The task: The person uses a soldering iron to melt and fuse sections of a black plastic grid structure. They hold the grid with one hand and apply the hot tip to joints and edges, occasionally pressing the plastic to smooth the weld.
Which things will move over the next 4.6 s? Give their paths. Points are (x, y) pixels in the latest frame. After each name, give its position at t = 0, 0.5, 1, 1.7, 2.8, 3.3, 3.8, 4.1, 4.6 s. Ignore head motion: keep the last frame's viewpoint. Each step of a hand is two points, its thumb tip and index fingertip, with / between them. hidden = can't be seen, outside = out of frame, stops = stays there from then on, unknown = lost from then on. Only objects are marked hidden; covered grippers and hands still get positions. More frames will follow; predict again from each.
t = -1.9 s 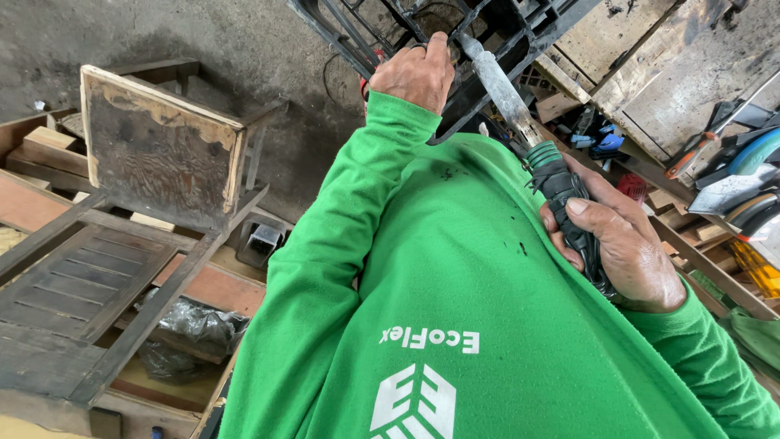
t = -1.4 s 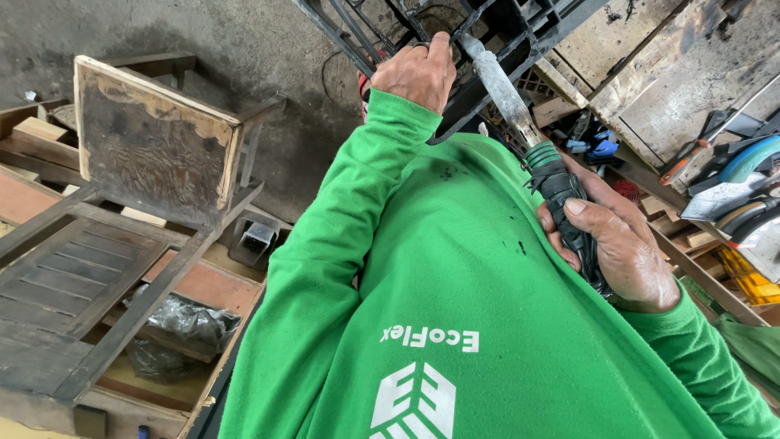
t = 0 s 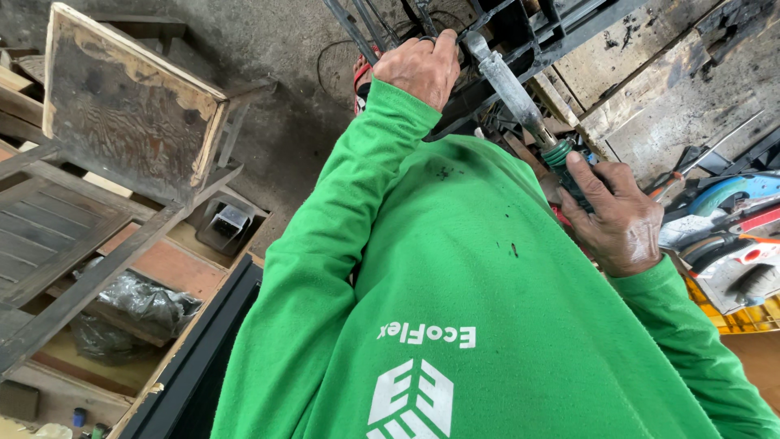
soldering iron with green and black taped handle: (553, 149) (559, 146) (561, 142) (573, 164) (527, 160) (524, 158) (518, 159) stops
right hand: (562, 196)/(573, 155) (567, 188)/(576, 147) (570, 183)/(578, 143) (574, 213)/(586, 163) (539, 198)/(523, 201) (537, 197)/(520, 186) (530, 200)/(516, 176) (525, 199)/(511, 179) (523, 199)/(512, 174)

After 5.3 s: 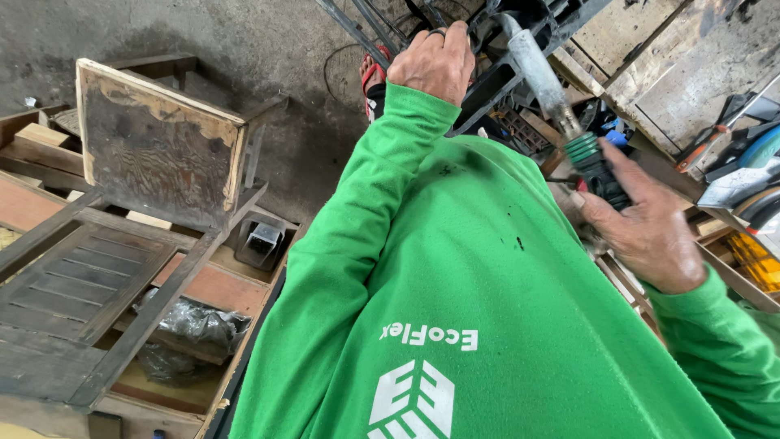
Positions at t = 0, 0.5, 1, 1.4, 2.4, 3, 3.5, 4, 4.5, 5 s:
soldering iron with green and black taped handle: (581, 148) (599, 104) (599, 79) (599, 74) (591, 69) (622, 110) (579, 143) (580, 140) (605, 112) (617, 81)
right hand: (582, 197)/(595, 143) (627, 170)/(618, 104) (643, 135)/(617, 71) (642, 134)/(619, 70) (640, 130)/(609, 68) (642, 162)/(648, 101) (616, 176)/(597, 142) (616, 175)/(599, 142) (625, 180)/(611, 119) (662, 147)/(630, 84)

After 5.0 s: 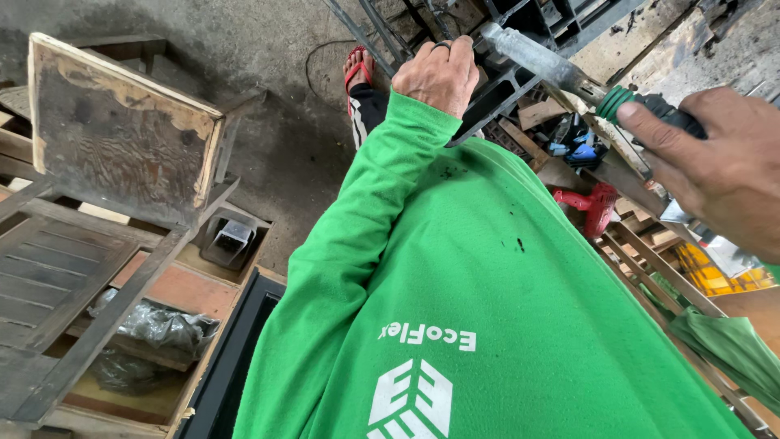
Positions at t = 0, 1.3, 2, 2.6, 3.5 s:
soldering iron with green and black taped handle: (613, 102) (607, 147) (616, 106) (560, 151) (636, 170)
left hand: (470, 58)/(463, 46) (459, 46)/(452, 33) (456, 43)/(450, 30) (454, 51)/(449, 36) unknown
right hand: (651, 166)/(625, 107) (616, 201)/(616, 150) (639, 174)/(629, 118) (591, 188)/(578, 153) (666, 219)/(643, 172)

